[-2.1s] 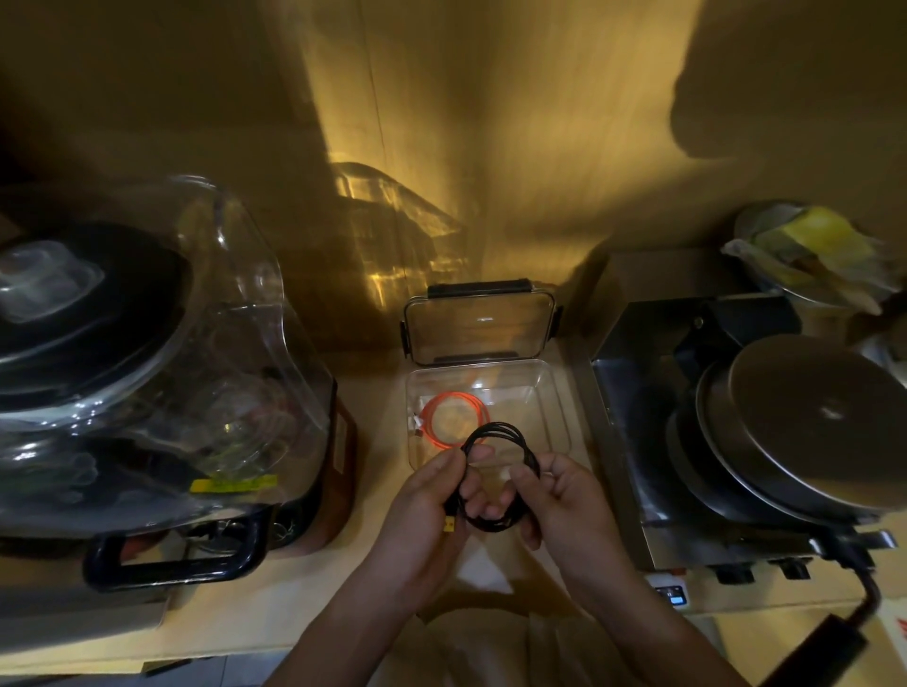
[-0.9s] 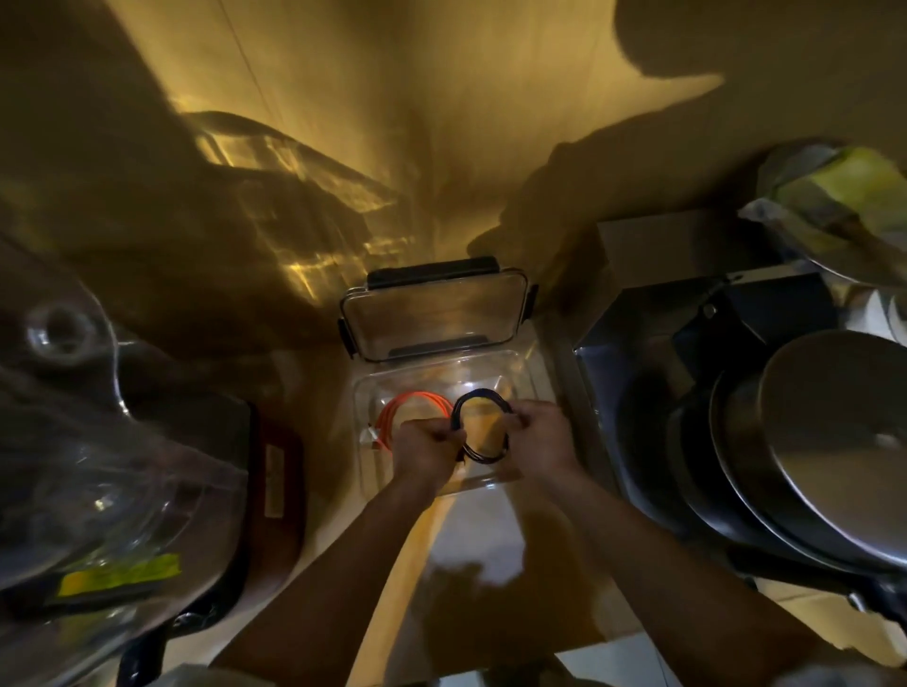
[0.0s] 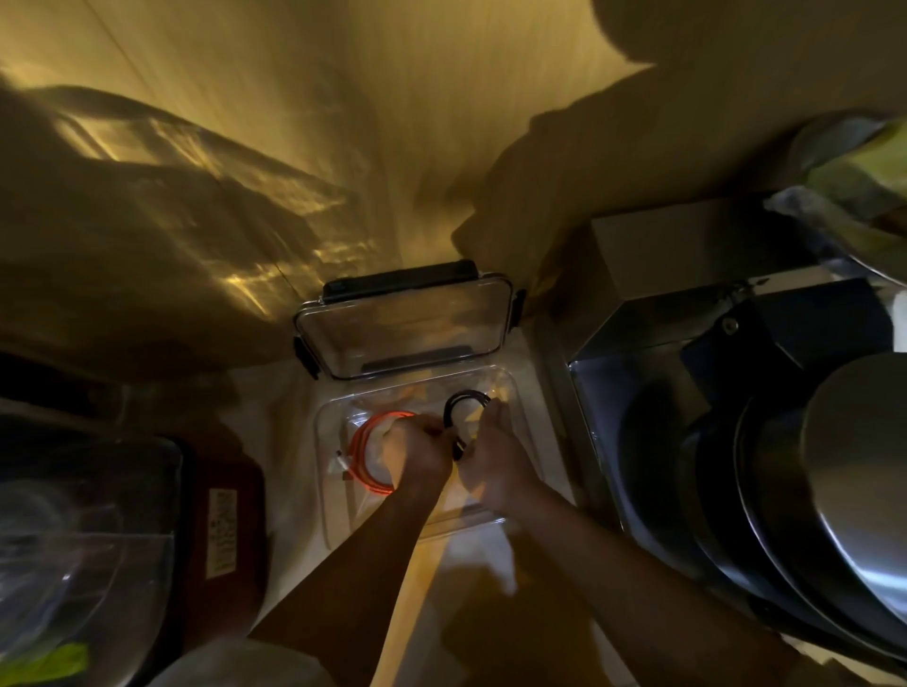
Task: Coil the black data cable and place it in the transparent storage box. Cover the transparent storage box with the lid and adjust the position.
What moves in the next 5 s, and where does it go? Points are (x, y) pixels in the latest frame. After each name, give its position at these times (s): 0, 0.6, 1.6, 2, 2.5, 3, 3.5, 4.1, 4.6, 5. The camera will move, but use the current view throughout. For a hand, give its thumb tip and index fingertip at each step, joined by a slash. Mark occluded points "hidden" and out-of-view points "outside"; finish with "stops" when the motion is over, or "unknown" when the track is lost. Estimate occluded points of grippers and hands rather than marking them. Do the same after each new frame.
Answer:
clear lid with black latches: (405, 324) (405, 324) (405, 324) (405, 324) (405, 324) (412, 326) (411, 332) (404, 325) (420, 364) (411, 392)
left hand: (450, 439)/(449, 436) (449, 437)/(447, 429) (461, 462)/(453, 417) (435, 459)/(431, 414) (327, 396)/(324, 377) (314, 352)/(307, 340) (294, 356)/(298, 339) (258, 353)/(271, 326) (263, 352)/(272, 315) (291, 438)/(263, 360)
right hand: (462, 449)/(497, 394) (465, 471)/(483, 408) (464, 478)/(469, 415) (468, 476)/(456, 414) (488, 365)/(481, 333) (484, 336)/(499, 293) (487, 338)/(489, 296) (541, 292)/(525, 277) (597, 314)/(565, 313) (552, 358)/(547, 345)

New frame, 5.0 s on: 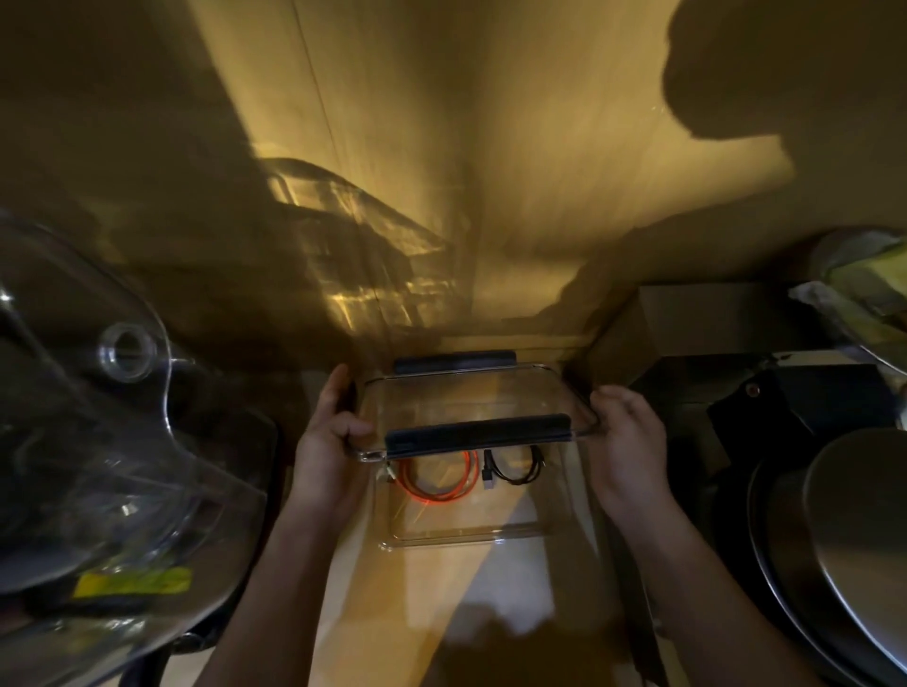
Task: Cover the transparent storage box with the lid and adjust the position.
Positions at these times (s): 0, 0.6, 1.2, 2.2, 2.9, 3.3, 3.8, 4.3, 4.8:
clear lid with black latches: (471, 408) (471, 440) (470, 472) (470, 484) stops
left hand: (371, 430)/(354, 365) (387, 438)/(367, 385) (381, 455)/(370, 429) (390, 494)/(333, 460) (413, 535)/(364, 480) (418, 529)/(366, 469) (415, 528)/(365, 468) (465, 576)/(435, 486) (449, 565)/(438, 487)
right hand: (593, 397)/(590, 386) (573, 418)/(575, 393) (552, 457)/(560, 431) (560, 483)/(577, 463) (540, 531)/(573, 478) (539, 519)/(542, 484) (541, 519)/(560, 470) (501, 574)/(532, 472) (499, 569)/(533, 474)

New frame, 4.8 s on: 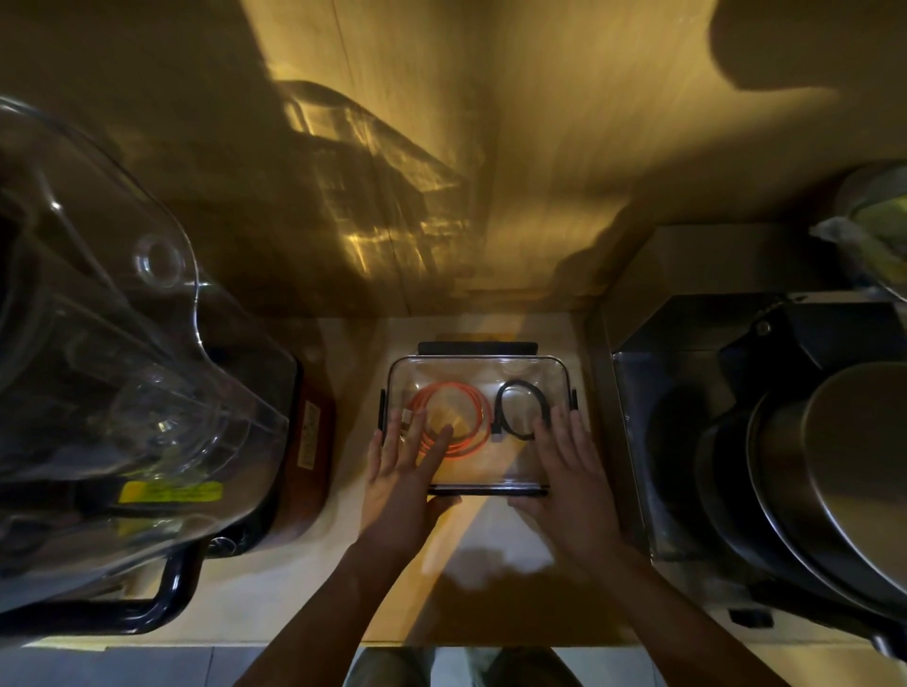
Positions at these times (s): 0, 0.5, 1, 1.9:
left hand: (459, 494)/(449, 424) (483, 440)/(465, 355) (476, 446)/(468, 346) (461, 518)/(454, 465)
right hand: (505, 499)/(541, 414) (490, 437)/(503, 350) (486, 444)/(499, 340) (502, 513)/(517, 453)

